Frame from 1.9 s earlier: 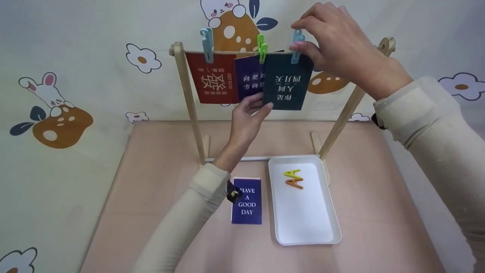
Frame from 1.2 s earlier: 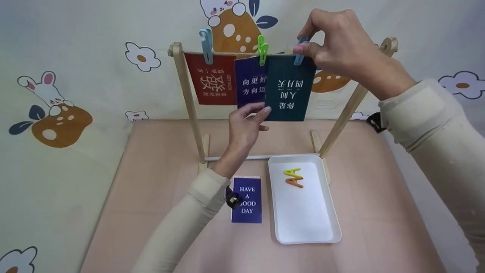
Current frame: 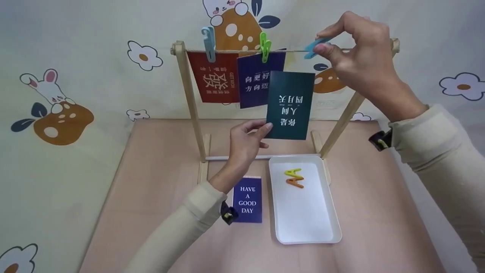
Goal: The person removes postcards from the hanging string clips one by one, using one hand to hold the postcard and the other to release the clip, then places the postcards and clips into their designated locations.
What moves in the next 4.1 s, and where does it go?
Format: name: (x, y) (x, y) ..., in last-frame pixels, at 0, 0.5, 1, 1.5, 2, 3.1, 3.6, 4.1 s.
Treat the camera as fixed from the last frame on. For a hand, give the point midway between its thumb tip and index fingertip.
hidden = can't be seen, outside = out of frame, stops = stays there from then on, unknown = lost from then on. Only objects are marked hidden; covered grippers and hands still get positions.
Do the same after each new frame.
dark green postcard: (289, 105) (292, 116) (287, 125) (278, 133) (270, 144) (250, 181) (250, 188) (249, 196)
small bright blue clip: (316, 48) (310, 68) (307, 84) (305, 102) (300, 127) (299, 165) (296, 181) (298, 190)
left hand: (267, 125) (270, 135) (267, 143) (260, 152) (254, 163) (236, 195) (235, 203) (234, 209)
right hand: (315, 42) (312, 65) (310, 84) (305, 104) (301, 128) (299, 167) (298, 182) (298, 191)

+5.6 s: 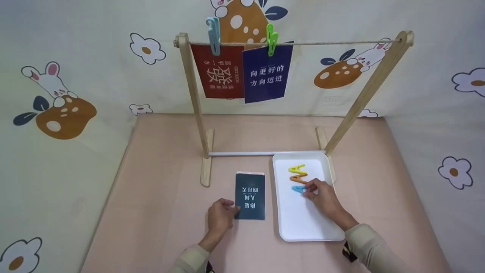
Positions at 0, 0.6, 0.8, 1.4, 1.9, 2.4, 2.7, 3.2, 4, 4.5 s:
left hand: (233, 208) (233, 208) (233, 207) (233, 197) (235, 188) (237, 173) (237, 162) (232, 138) (235, 103) (239, 88)
right hand: (302, 193) (301, 195) (301, 192) (300, 184) (302, 173) (302, 153) (302, 140) (299, 123) (289, 69) (276, 42)

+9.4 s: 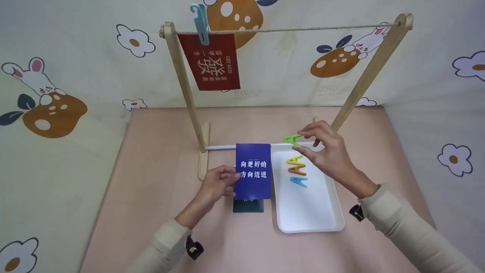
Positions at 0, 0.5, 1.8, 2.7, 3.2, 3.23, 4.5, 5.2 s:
indigo postcard with Chinese text: (253, 171) (252, 183) (248, 193) stops
lime green clip: (293, 140) (290, 159) (297, 189) stops
left hand: (234, 176) (236, 189) (235, 200) (233, 199) (232, 198) (232, 198) (225, 195) (217, 178)
right hand: (292, 144) (291, 161) (298, 191) (301, 193) (301, 193) (301, 193) (305, 191) (301, 179)

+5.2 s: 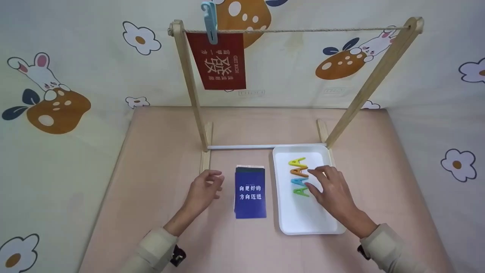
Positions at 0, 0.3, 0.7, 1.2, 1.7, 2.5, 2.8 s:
left hand: (220, 178) (219, 167) (212, 150) (202, 127) (203, 107) (206, 96) (209, 92)
right hand: (304, 181) (302, 174) (296, 152) (280, 116) (257, 84) (221, 29) (219, 13)

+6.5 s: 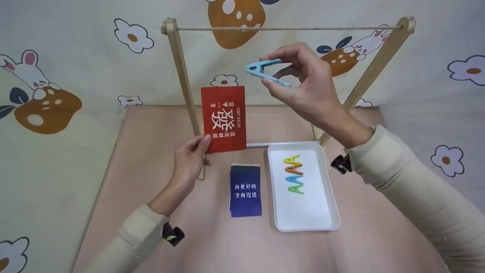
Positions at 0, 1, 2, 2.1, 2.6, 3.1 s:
red postcard: (224, 119) (235, 141) (248, 177) (249, 180) (246, 190) (246, 191)
large pale blue clip: (267, 71) (278, 127) (295, 185) (295, 188) (297, 197) (297, 198)
left hand: (208, 138) (220, 157) (236, 189) (237, 191) (234, 200) (230, 202)
right hand: (264, 71) (281, 128) (293, 187) (294, 190) (296, 200) (297, 199)

